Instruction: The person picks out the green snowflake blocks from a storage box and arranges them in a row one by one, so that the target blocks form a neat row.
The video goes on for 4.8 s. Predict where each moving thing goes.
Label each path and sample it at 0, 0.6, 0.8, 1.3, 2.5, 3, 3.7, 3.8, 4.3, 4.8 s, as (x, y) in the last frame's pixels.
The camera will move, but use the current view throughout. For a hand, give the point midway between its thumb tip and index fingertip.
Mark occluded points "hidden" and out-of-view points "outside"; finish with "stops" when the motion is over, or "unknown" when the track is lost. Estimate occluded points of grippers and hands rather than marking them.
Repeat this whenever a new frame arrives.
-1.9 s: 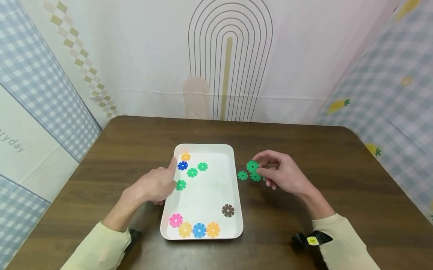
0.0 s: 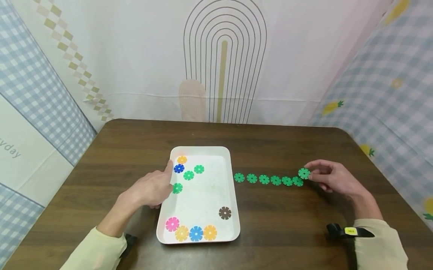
green snowflake block: (304, 173) (309, 179) (310, 179) (309, 180) stops
right hand: (308, 171) (312, 176) (313, 177) (313, 178) (274, 158) (218, 165) (200, 162) (199, 161) (200, 165) (201, 169)

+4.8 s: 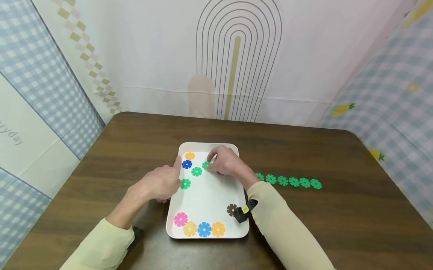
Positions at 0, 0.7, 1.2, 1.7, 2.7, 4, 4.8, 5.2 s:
green snowflake block: (206, 165) (204, 167) (202, 164) (207, 159) (243, 165) (287, 163) (294, 164) (302, 164)
right hand: (208, 166) (206, 167) (205, 163) (211, 158) (245, 163) (290, 163) (298, 163) (305, 164)

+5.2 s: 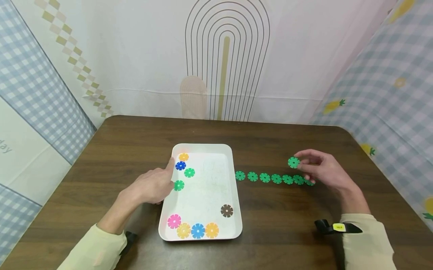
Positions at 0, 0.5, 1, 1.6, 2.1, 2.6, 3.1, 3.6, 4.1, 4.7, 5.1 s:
green snowflake block: (294, 162) (307, 166) (317, 171) (321, 178) stops
right hand: (297, 162) (311, 166) (321, 171) (324, 176) (323, 178) (325, 176) (314, 162) (280, 153) (236, 152) (206, 156) (192, 159)

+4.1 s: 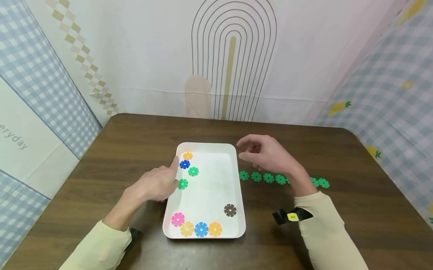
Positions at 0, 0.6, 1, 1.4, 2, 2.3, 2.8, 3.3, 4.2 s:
green snowflake block: (194, 172) (194, 172) (194, 172) (194, 172) (193, 171) (193, 172) (192, 172) (192, 172) (197, 160)
right hand: (241, 153) (210, 156) (197, 159) (195, 166) (196, 170) (197, 171) (196, 171) (197, 170) (202, 159)

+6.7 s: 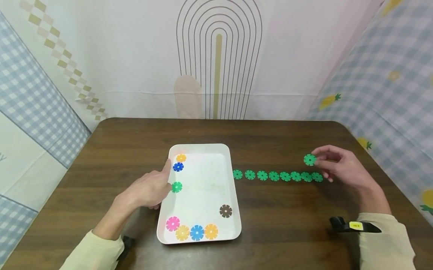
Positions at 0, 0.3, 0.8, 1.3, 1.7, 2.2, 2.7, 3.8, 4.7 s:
green snowflake block: (310, 160) (318, 160) (326, 167) (329, 171) (330, 175) (329, 176) stops
right hand: (314, 159) (322, 159) (328, 164) (332, 170) (333, 173) (332, 174) (332, 174) (278, 144) (200, 159)

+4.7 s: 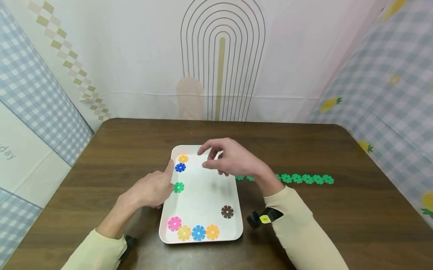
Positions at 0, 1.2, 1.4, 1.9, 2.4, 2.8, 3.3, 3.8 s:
green snowflake block: (179, 187) (179, 187) (178, 188) (179, 187) (180, 186) (180, 185) (183, 176) (190, 164)
right hand: (203, 160) (182, 185) (180, 186) (182, 187) (182, 185) (182, 186) (184, 178) (192, 165)

